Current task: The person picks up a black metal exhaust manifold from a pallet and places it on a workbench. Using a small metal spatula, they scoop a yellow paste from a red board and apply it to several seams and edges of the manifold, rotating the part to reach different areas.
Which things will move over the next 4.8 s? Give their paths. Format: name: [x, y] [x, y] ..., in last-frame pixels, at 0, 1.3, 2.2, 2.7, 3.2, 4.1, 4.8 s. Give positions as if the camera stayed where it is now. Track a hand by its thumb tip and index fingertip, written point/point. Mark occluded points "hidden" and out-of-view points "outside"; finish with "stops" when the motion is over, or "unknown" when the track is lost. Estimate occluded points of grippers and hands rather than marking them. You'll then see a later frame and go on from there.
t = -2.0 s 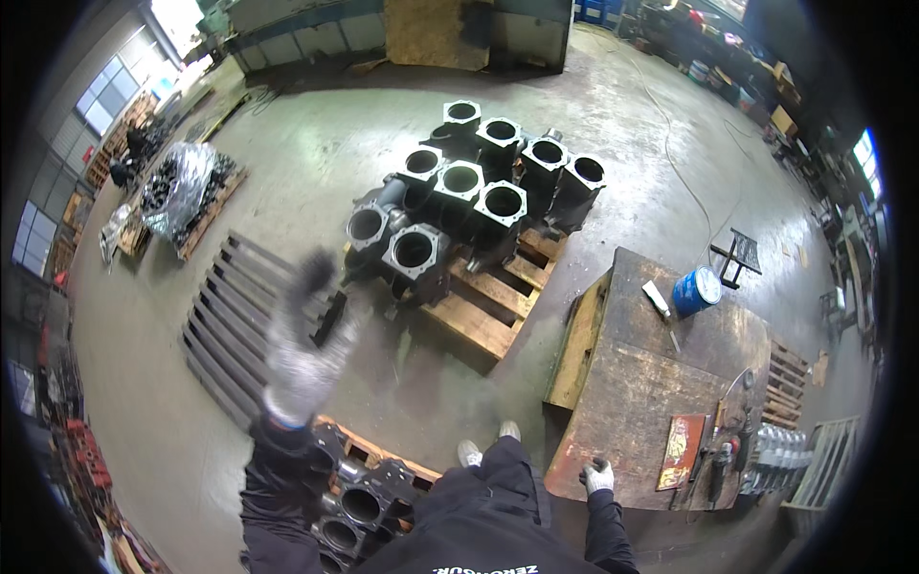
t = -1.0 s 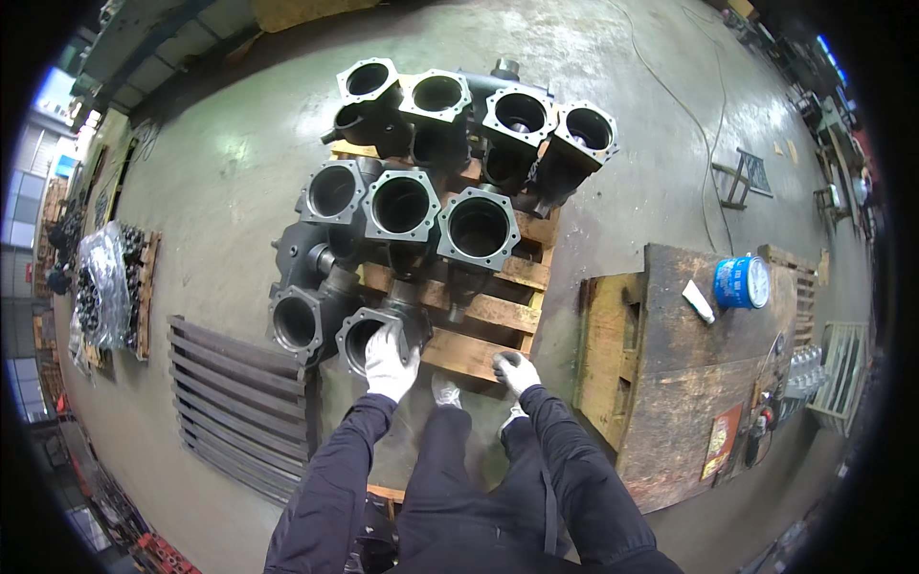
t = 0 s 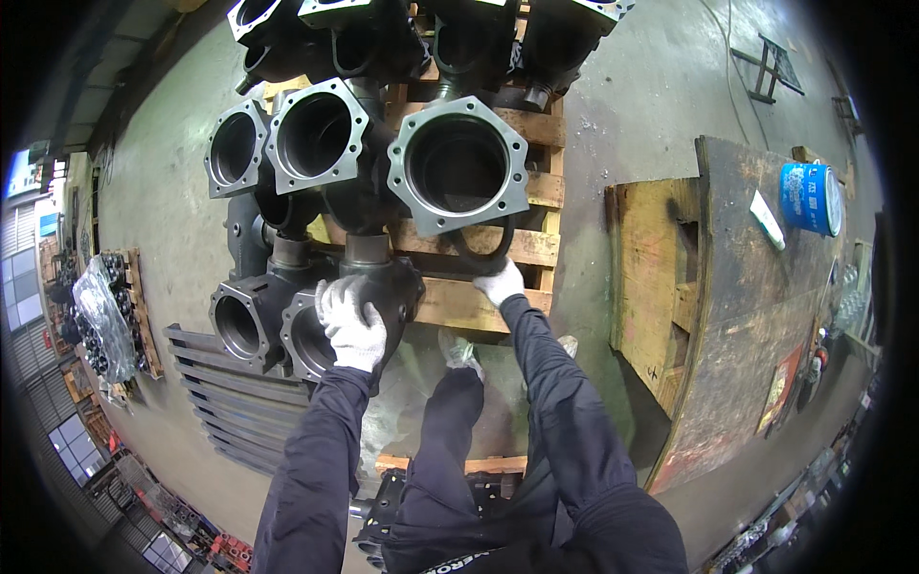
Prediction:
black metal exhaust manifold: [462, 179] [536, 332] [766, 509] [805, 439] [806, 432] [806, 424] [784, 419]
left hand: [370, 307]/[363, 277] [481, 232]/[464, 233] [708, 328]/[683, 316] [777, 295]/[752, 286] [809, 323]/[789, 314] [835, 397]/[846, 364] [843, 438]/[845, 420]
right hand: [471, 281]/[483, 262] [513, 395]/[529, 374] [671, 508]/[686, 493] [724, 470]/[732, 458] [716, 457]/[719, 445] [713, 446]/[719, 434] [755, 411]/[768, 403]

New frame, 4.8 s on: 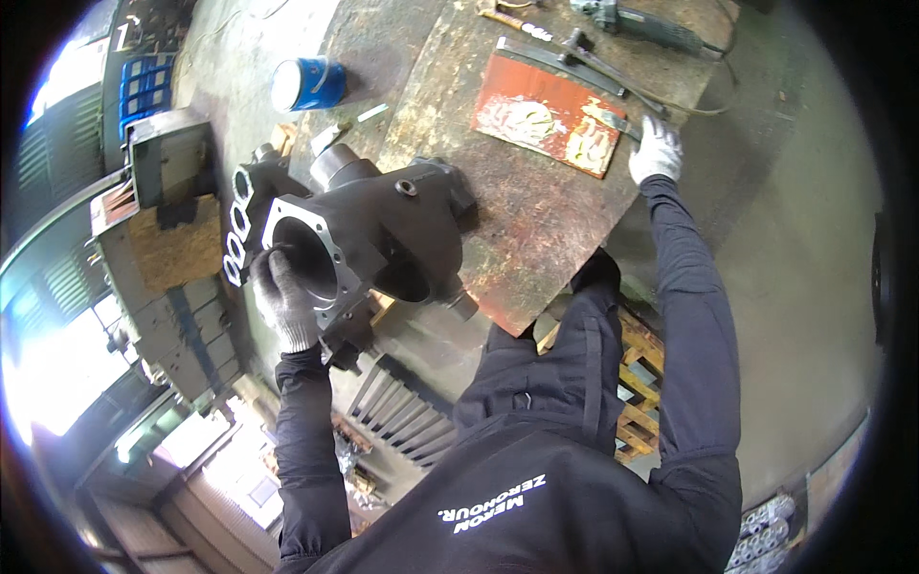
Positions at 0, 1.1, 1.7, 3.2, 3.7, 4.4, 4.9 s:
black metal exhaust manifold: [376, 238] [368, 263] [360, 278] [357, 283] [352, 284] stops
small metal spatula: [623, 126] [604, 200] [567, 214] [339, 200] [334, 205] [296, 261] [320, 259]
left hand: [280, 255]/[277, 246] [303, 295]/[301, 285] [293, 319]/[295, 310] [305, 299]/[311, 297] [301, 290]/[309, 281] [346, 314]/[340, 300] [347, 311]/[343, 295]
right hand: [635, 146]/[647, 117] [613, 225]/[631, 205] [571, 246]/[587, 233] [344, 223]/[370, 199] [351, 225]/[370, 199] [328, 279]/[328, 253] [335, 276]/[339, 250]

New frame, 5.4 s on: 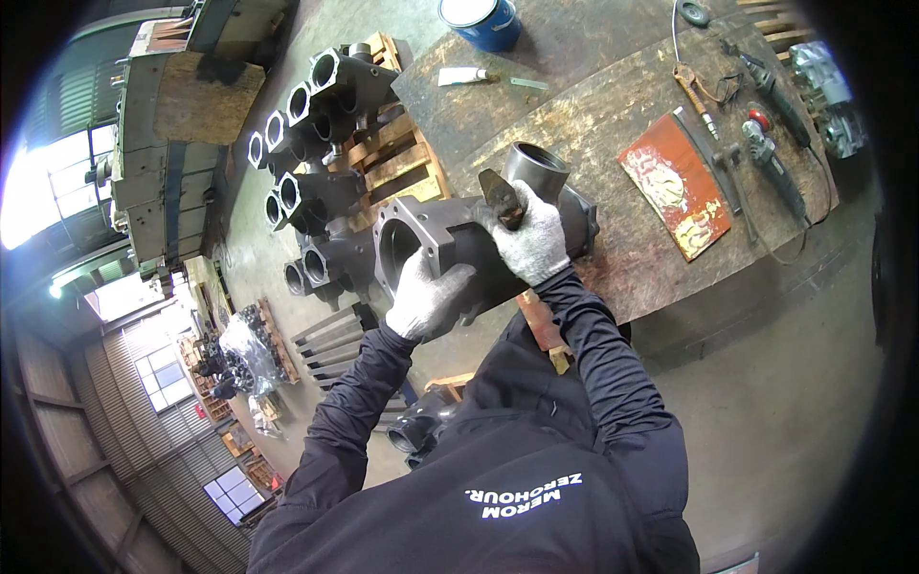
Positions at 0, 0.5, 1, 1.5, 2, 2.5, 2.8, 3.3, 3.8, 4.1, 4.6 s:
black metal exhaust manifold: [477, 245] [474, 250] [483, 246] [468, 249] [461, 249] [472, 255] [486, 281] [491, 292] [493, 286] [494, 283] [484, 290]
small metal spatula: [501, 198] [497, 202] [441, 213] [475, 188] [494, 160] [568, 155] [608, 223] [621, 246] [671, 274] [713, 267] [704, 260]
left hand: [467, 267]/[462, 250] [455, 266]/[452, 248] [423, 251]/[416, 230] [438, 262]/[436, 240] [434, 242]/[436, 226] [429, 254]/[438, 250] [445, 282]/[450, 280] [466, 325]/[460, 308] [447, 328]/[439, 311] [419, 323]/[409, 312] [394, 320]/[378, 306]
right hand: [476, 213]/[495, 199] [472, 224]/[485, 198] [455, 212]/[461, 199] [462, 212]/[473, 190] [468, 185]/[489, 166] [543, 183]/[561, 172] [575, 241]/[583, 233] [591, 267]/[595, 244] [651, 282]/[659, 277] [701, 278]/[713, 277] [702, 265]/[707, 253]

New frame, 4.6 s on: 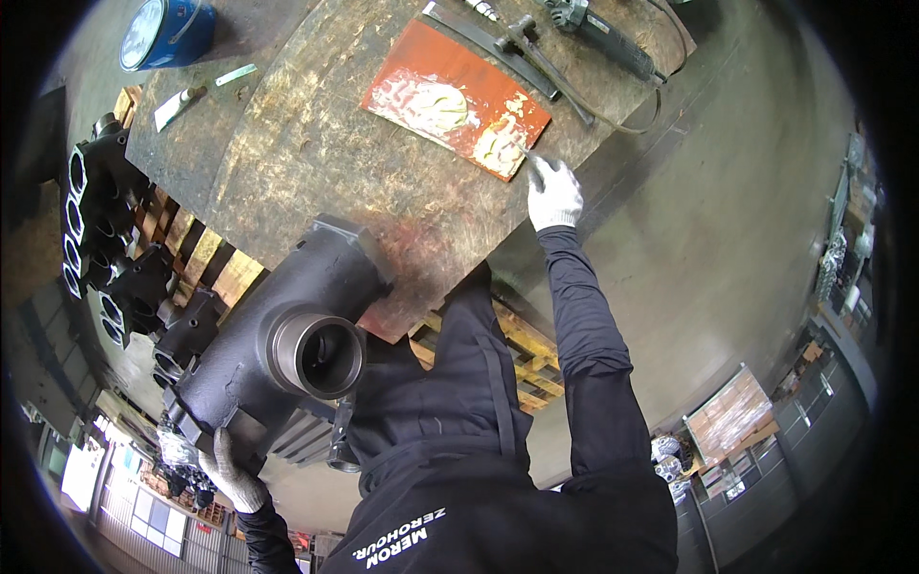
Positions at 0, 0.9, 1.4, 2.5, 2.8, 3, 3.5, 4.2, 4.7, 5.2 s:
small metal spatula: [531, 166] [493, 183] [483, 214] [360, 266] [343, 285] [362, 269] [356, 277] [364, 263] [359, 277] [350, 275]
right hand: [531, 174]/[532, 158] [490, 194]/[497, 183] [483, 213]/[474, 207] [378, 283]/[367, 265] [369, 305]/[355, 282] [373, 290]/[368, 267] [376, 292]/[360, 273] [388, 282]/[372, 263] [377, 297]/[362, 276] [367, 298]/[349, 272]

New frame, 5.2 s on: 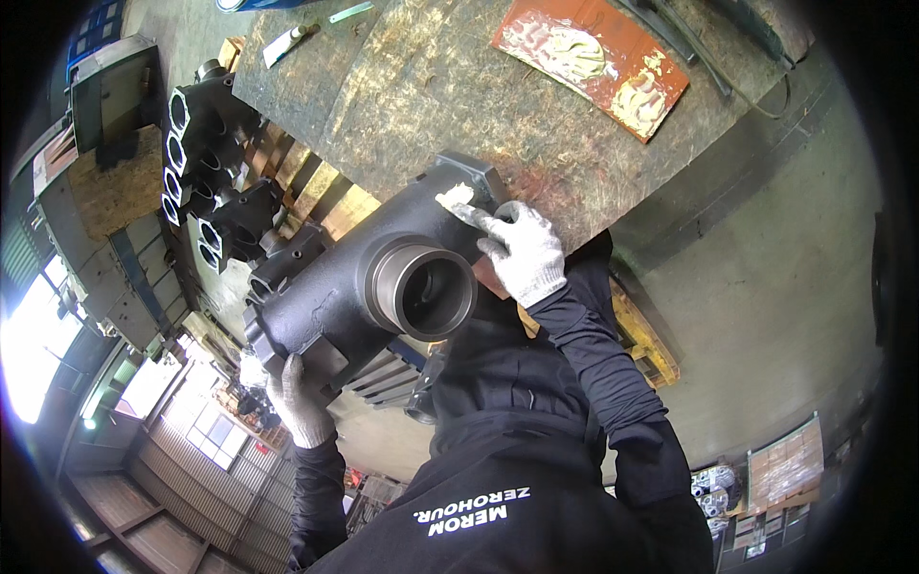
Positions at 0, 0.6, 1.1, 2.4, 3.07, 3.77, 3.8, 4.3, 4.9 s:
small metal spatula: [471, 215] [484, 219] [489, 192] [486, 209] [493, 207] [477, 231] [473, 230] [469, 240] [482, 233]
left hand: [292, 360]/[289, 347] [290, 360]/[289, 346] [290, 360]/[286, 347] [284, 362]/[288, 349] [281, 363]/[279, 352] [279, 363]/[278, 362] [278, 363]/[278, 362] [268, 365]/[263, 357] [264, 363]/[253, 354]
right hand: [486, 242]/[470, 212] [486, 240]/[488, 218] [502, 209]/[501, 192] [499, 226]/[497, 205] [502, 224]/[502, 209] [492, 261]/[488, 231] [491, 264]/[484, 233] [482, 271]/[469, 236] [497, 259]/[484, 230]

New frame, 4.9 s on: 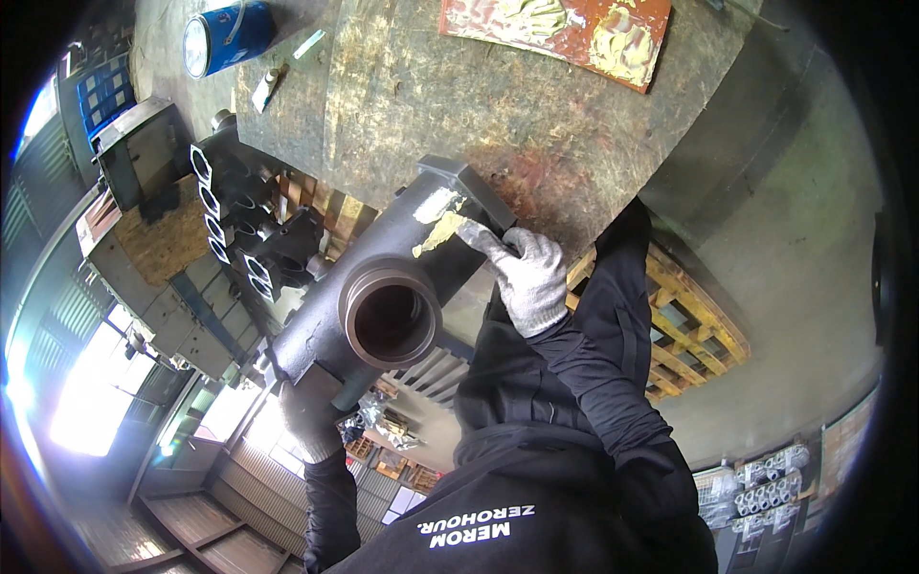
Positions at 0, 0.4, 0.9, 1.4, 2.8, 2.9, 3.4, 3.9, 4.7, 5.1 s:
left hand: [293, 386]/[285, 378] [292, 385]/[291, 373] [295, 384]/[291, 372] [297, 381]/[301, 369] [288, 383]/[298, 373] [293, 384]/[298, 373] [288, 383]/[297, 374] [294, 379]/[300, 370] [288, 382]/[299, 375] [286, 381]/[298, 381]
right hand: [502, 261]/[479, 232] [495, 262]/[481, 230] [500, 265]/[489, 226] [493, 283]/[480, 243] [495, 270]/[478, 236] [497, 263]/[479, 226] [480, 282]/[464, 244] [493, 270]/[492, 230] [479, 271]/[467, 231] [490, 267]/[477, 224]

